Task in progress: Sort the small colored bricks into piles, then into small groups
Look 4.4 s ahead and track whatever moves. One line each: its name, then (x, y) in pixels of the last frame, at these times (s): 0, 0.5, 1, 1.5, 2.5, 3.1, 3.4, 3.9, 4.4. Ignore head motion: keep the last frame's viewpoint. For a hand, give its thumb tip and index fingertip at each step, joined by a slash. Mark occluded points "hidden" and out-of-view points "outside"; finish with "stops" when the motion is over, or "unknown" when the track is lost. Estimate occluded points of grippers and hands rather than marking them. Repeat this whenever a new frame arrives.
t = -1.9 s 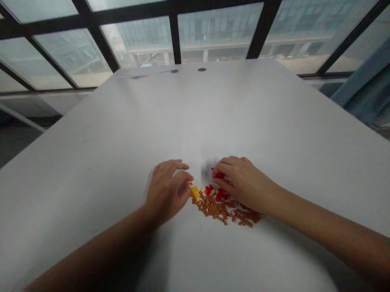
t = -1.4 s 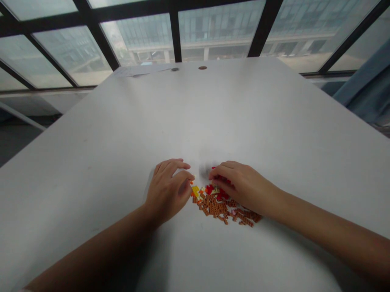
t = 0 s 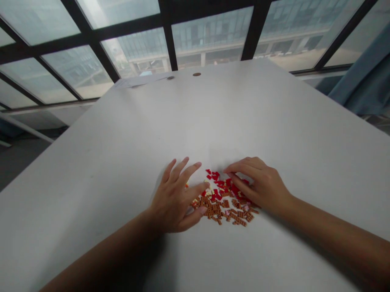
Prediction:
small cream brick: (207, 186) (188, 161) (174, 143) (178, 147) stops
small red brick: hidden hidden hidden (217, 175) (176, 148) stops
small red brick: hidden hidden hidden hidden hidden (212, 177) (197, 164) (178, 150) (176, 150)
left hand: (203, 207)/(209, 188) (176, 162)/(175, 153) (170, 153)/(170, 143) (172, 152)/(177, 143) (172, 157)/(174, 150) (199, 190)/(209, 180) (188, 180)/(196, 165) (175, 168)/(177, 151) (174, 166)/(179, 153)
right hand: (232, 174)/(224, 175) (229, 174)/(222, 176) (233, 172)/(220, 172) (232, 174)/(217, 176) (215, 154)/(196, 148) (234, 179)/(219, 179) stops

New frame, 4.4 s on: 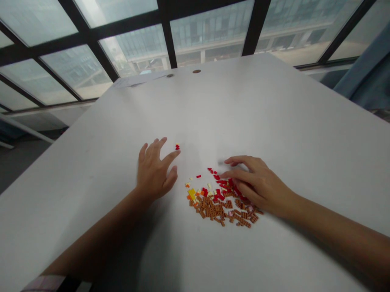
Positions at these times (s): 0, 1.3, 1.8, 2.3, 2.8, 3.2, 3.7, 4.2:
small red brick: (210, 169) (212, 163) (180, 147) stops
left hand: (174, 166)/(180, 152) (196, 177)/(212, 161) (176, 164)/(179, 149) (177, 162)/(181, 147) (190, 203)/(209, 197) (190, 196)/(208, 191) (204, 187)/(206, 185) (203, 189)/(207, 187)
right hand: (236, 178)/(220, 178) (236, 171)/(223, 165) (237, 171)/(225, 167) stops

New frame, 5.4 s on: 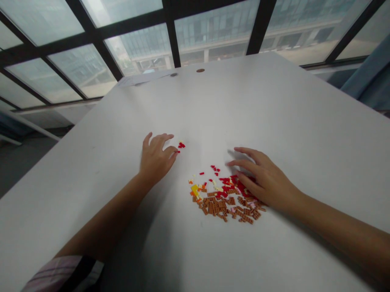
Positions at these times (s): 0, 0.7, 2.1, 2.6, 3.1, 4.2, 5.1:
small brown brick: hidden (204, 190) (206, 193) (185, 165) (183, 161) (175, 145) (177, 143)
left hand: (176, 151)/(177, 153) (174, 150)/(173, 153) (202, 193)/(204, 191) (182, 162)/(182, 164) (179, 161)/(181, 160) (170, 147)/(171, 147) (166, 154)/(168, 154)

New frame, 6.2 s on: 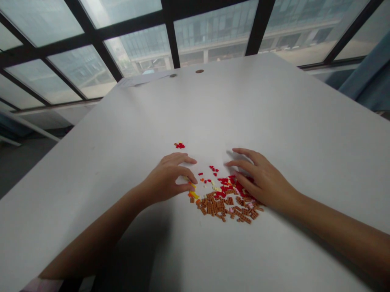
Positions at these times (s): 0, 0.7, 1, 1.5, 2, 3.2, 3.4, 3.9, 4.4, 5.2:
small yellow brick: (194, 186) (176, 150) stops
small brown brick: hidden (192, 201) (192, 201) (192, 201) (192, 201) (193, 201) (193, 200) (179, 162) (173, 153) hidden
left hand: (191, 186)/(194, 184) (172, 150)/(173, 150) (171, 147)/(171, 144) (174, 151)/(174, 152) (185, 175)/(188, 174) (189, 200)/(193, 200) (190, 199)/(192, 200) (177, 162)/(177, 162) (170, 152)/(166, 154) (181, 161)/(182, 161)

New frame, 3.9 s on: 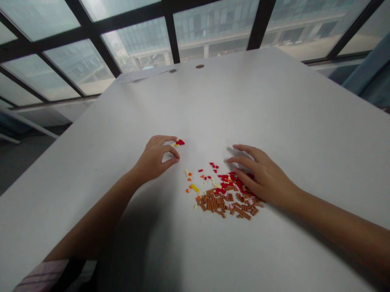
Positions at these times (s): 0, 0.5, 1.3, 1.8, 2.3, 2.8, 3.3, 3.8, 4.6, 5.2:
small brown brick: (179, 159) (172, 149) hidden hidden hidden hidden hidden hidden hidden hidden
small brown brick: hidden hidden hidden hidden hidden hidden hidden (199, 193) (198, 193) (193, 182)
pile of mixed colored bricks: (226, 195) (226, 195) (226, 195) (226, 195) (226, 195) (212, 198) (213, 195) (220, 194) stops
left hand: (176, 159)/(177, 159) (169, 148)/(165, 151) (180, 158)/(182, 158) (186, 164)/(187, 166) (191, 166)/(192, 164) (196, 204)/(205, 190) (196, 195)/(200, 188) (193, 180)/(197, 181) (192, 196)/(198, 189) (192, 178)/(192, 179)
right hand: (235, 169)/(227, 163) (235, 169)/(227, 163) (235, 169)/(227, 163) (235, 169)/(227, 163) (241, 168)/(230, 167) (223, 208)/(209, 202) (221, 202)/(209, 198) (228, 194)/(215, 192) stops

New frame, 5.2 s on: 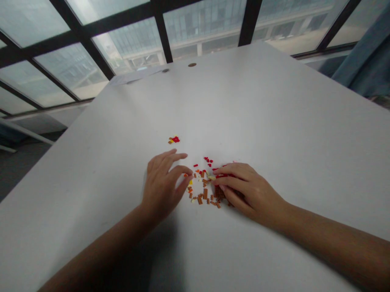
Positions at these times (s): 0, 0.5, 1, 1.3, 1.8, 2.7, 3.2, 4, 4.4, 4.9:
small brown brick: (190, 176) (168, 154) (170, 146) (169, 143) stops
small brown brick: hidden hidden hidden hidden hidden hidden (201, 189) (203, 190) (202, 192) (195, 180)
left hand: (188, 172)/(189, 173) (167, 155)/(163, 158) (166, 155)/(168, 152) (168, 155)/(168, 146) (196, 202)/(199, 197) (201, 201)/(198, 184) (204, 206)/(201, 175) (198, 186)/(200, 187) (196, 190)/(200, 190) (189, 178)/(191, 180)
right hand: (223, 185)/(211, 185) (223, 185)/(212, 186) (223, 185)/(212, 185) (224, 184)/(213, 184) (223, 185)/(213, 185) (219, 190)/(206, 184) (220, 188)/(210, 184) (223, 184)/(212, 182) (225, 182)/(216, 180) (232, 176)/(221, 177)

